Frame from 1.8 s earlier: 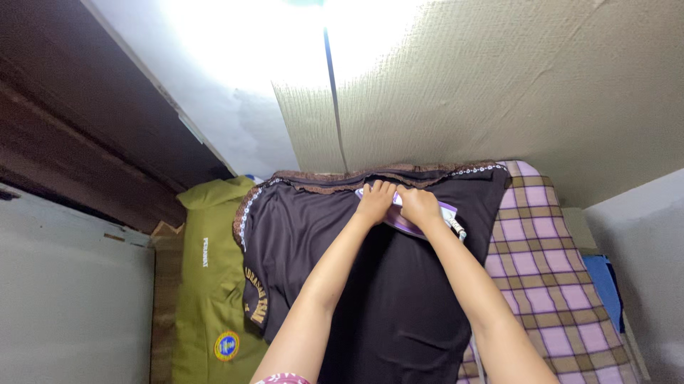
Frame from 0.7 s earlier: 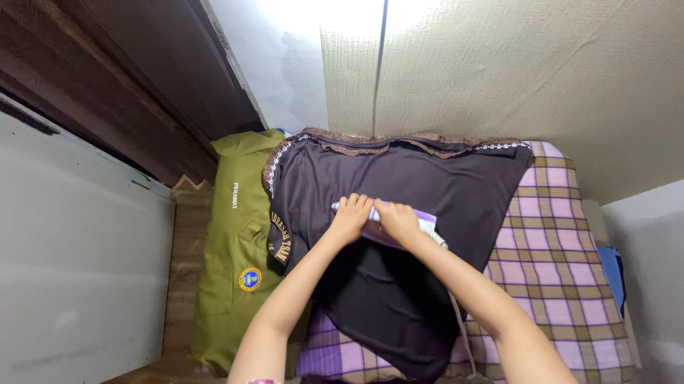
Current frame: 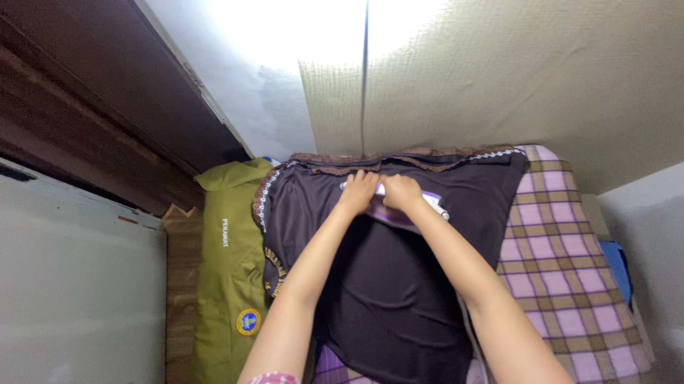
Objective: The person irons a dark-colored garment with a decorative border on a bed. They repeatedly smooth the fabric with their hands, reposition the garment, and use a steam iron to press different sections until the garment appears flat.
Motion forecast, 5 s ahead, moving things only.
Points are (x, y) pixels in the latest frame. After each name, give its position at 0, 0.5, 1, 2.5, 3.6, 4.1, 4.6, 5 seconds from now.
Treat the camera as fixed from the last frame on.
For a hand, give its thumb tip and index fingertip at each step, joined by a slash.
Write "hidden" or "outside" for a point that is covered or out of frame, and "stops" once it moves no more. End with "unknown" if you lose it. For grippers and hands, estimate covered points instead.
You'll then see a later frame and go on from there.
purple and white steam iron: (394, 207) (429, 310) (450, 244) (478, 264) (468, 267) (415, 245) (419, 188) (416, 250)
left hand: (367, 197)/(375, 179) (394, 310)/(405, 291) (421, 228)/(429, 216) (453, 248)/(462, 237) (439, 254)/(450, 241) (385, 244)/(391, 228) (397, 171)/(401, 162) (395, 223)/(403, 212)
right hand: (389, 195)/(385, 184) (424, 301)/(419, 288) (444, 234)/(443, 225) (474, 251)/(474, 245) (461, 259)/(460, 248) (408, 239)/(406, 233) (415, 177)/(413, 169) (411, 235)/(412, 219)

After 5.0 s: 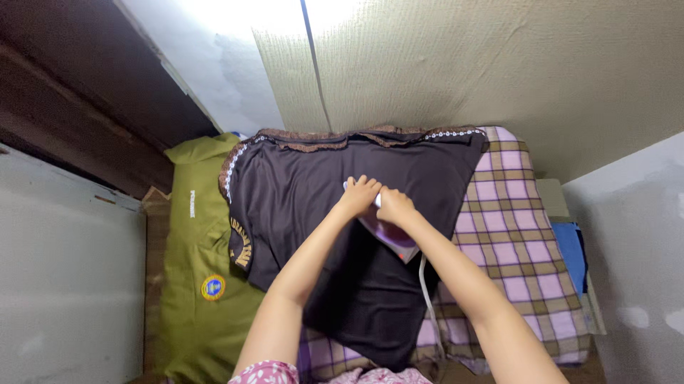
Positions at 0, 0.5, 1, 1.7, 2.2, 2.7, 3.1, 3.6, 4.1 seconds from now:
purple and white steam iron: (388, 225) (374, 275) (339, 200) (349, 250) (391, 281) (416, 206) (455, 218) (500, 263) (515, 261)
left hand: (369, 200)/(377, 189) (350, 241)/(360, 232) (330, 172)/(338, 164) (333, 225)/(340, 215) (365, 265)/(373, 251) (397, 192)/(408, 177) (445, 195)/(459, 187) (445, 276)/(463, 252) (406, 306)/(414, 279)
right hand: (382, 210)/(385, 196) (362, 253)/(369, 236) (332, 184)/(342, 171) (347, 239)/(347, 224) (381, 267)/(383, 257) (412, 194)/(415, 185) (453, 204)/(463, 197) (505, 251)/(520, 243) (424, 257)/(444, 234)

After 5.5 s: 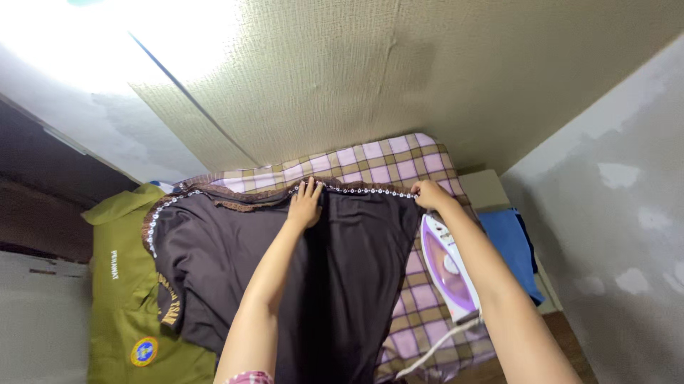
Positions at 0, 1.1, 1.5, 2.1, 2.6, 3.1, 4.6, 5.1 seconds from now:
purple and white steam iron: (449, 269) (449, 269) (449, 269) (449, 269) (449, 269) (449, 269) (409, 279) (423, 220)
dark garment with decorative border: (294, 277) (305, 261) (306, 264) (310, 260) (310, 260) (310, 260) (292, 249) (308, 240)
left hand: (321, 208)/(320, 181) (316, 169)/(315, 160) (270, 186)/(271, 167) (280, 178)/(260, 160) (294, 188)/(286, 170) (308, 255)/(301, 232) (432, 192)/(439, 170) (434, 167)/(436, 165)
right hand: (417, 198)/(412, 191) (321, 266)/(303, 248) (354, 171)/(355, 157) (332, 173)/(335, 156) (337, 190)/(337, 169) (376, 269)/(382, 246) (395, 279)/(421, 251) (414, 212)/(442, 195)

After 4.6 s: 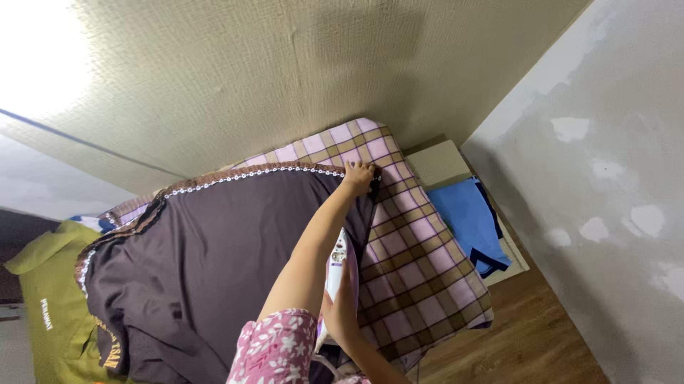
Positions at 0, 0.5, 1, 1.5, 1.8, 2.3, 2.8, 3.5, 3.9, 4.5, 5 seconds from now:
purple and white steam iron: (338, 288) (352, 220) (351, 215) (336, 214) (338, 203) (353, 246) (356, 239) (365, 218) (355, 220) (335, 201) (304, 203)
dark garment with decorative border: (230, 272) (231, 265) (222, 282) (222, 282) (222, 282) (222, 282) (221, 255) (224, 256) (222, 261) (228, 270) (235, 273)
left hand: (371, 184)/(375, 160) (360, 162)/(362, 159) (343, 237)/(344, 231) (334, 238)/(333, 232) (336, 223)/(335, 220) (350, 183)/(354, 179) (381, 170)/(381, 159) (370, 166)/(367, 161) (317, 172)/(313, 164) (295, 175)/(287, 167) (287, 178)/(281, 167)
right hand: (326, 289)/(346, 257) (343, 213)/(368, 191) (348, 206)/(365, 183) (337, 206)/(352, 183) (339, 194)/(353, 171) (352, 239)/(370, 216) (355, 234)/(377, 211) (366, 212)/(386, 190) (354, 211)/(372, 188) (336, 193)/(352, 169) (306, 196)/(317, 169)

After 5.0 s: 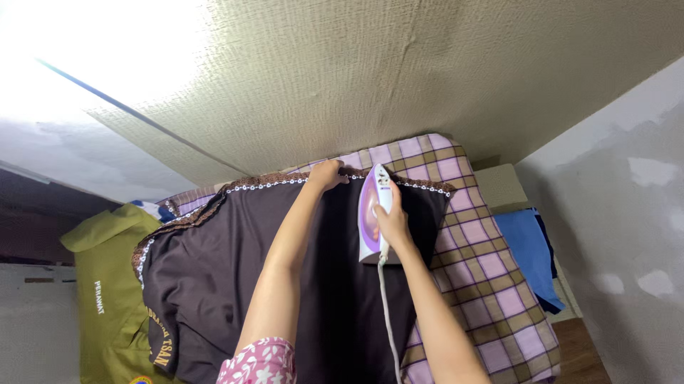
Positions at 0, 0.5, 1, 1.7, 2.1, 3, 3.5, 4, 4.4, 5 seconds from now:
purple and white steam iron: (377, 215) (350, 225) (316, 237) (283, 225) (272, 242) (337, 325) (254, 295) (227, 293) (207, 300) (180, 290)
dark garment with decorative border: (294, 275) (296, 276) (294, 277) (301, 274) (303, 278) (309, 290) (309, 290) (305, 279) (301, 280) (292, 277)
left hand: (346, 183)/(341, 170) (328, 184)/(325, 170) (295, 179)/(288, 173) (271, 189)/(263, 178) (256, 186)/(253, 184) (256, 266)/(242, 263) (245, 263)/(242, 264) (189, 248)/(165, 248) (162, 244)/(156, 241) (136, 236)/(131, 243)
right hand: (377, 207)/(391, 181) (355, 218)/(367, 189) (329, 229)/(337, 198) (302, 216)/(306, 185) (297, 232)/(295, 200) (353, 283)/(348, 244) (283, 259)/(278, 223) (275, 263)/(270, 227) (262, 267)/(256, 231) (238, 262)/(232, 227)

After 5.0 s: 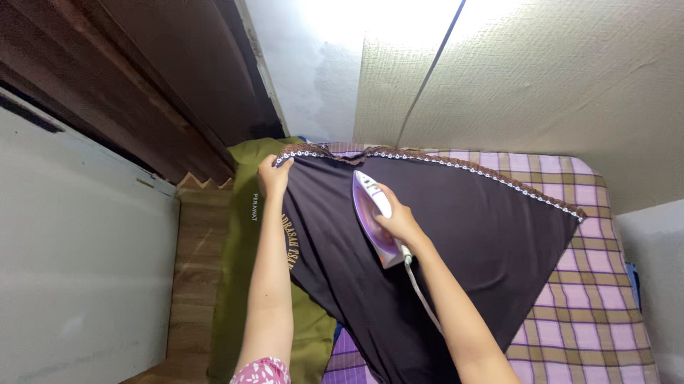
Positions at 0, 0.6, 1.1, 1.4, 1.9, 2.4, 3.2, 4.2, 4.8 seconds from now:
purple and white steam iron: (378, 220) (444, 232) (499, 283) (543, 321) (626, 352) (647, 360) stops
dark garment with decorative border: (422, 251) (414, 257) (414, 257) (414, 257) (414, 257) (418, 255) (614, 299) (454, 284) (456, 276)
left hand: (291, 160)/(283, 165) (386, 222)/(387, 194) (392, 250)/(388, 227) (461, 304)/(469, 282) (510, 352)/(522, 325) (488, 326)/(497, 310) (425, 294)/(443, 269) (354, 166)/(348, 165) (443, 219)/(446, 194)
right hand: (379, 218)/(380, 185) (438, 223)/(456, 194) (487, 266)/(507, 236) (526, 303)/(545, 272) (606, 333)/(626, 301) (560, 339)/(579, 315) outside (597, 218)/(604, 212) (460, 235)/(470, 210)

